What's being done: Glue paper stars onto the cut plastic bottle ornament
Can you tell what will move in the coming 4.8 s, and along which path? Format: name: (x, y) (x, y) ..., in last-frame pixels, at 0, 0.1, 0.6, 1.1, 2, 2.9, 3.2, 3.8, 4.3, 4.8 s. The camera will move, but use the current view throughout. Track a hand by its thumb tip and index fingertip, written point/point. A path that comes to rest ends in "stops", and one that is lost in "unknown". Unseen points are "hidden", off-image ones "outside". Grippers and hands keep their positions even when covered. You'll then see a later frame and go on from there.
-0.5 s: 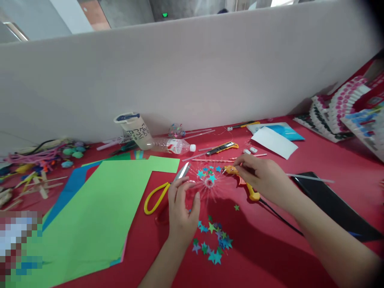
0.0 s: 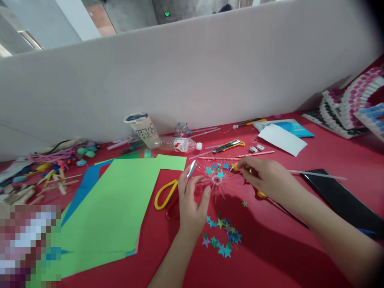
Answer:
clear cut plastic bottle ornament with blue stars: (217, 179) (217, 179) (215, 180) (222, 185) stops
small green paper star: (245, 204) (245, 204) (245, 204) (245, 204) (245, 204) hidden hidden (241, 216) stops
left hand: (205, 189)/(204, 179) (205, 188)/(202, 177) (202, 189)/(202, 183) (205, 194)/(207, 195) (204, 194)/(207, 189) (206, 198)/(211, 193) (243, 218)/(246, 228) (244, 218)/(244, 225) (245, 221)/(245, 234) (245, 219)/(245, 231)
right hand: (244, 172)/(240, 171) (243, 172)/(239, 171) (237, 175)/(232, 173) (244, 180)/(240, 180) (252, 201)/(254, 205) (254, 205)/(254, 209) (262, 205)/(261, 211) (254, 218)/(249, 219) (256, 225)/(252, 229) unknown

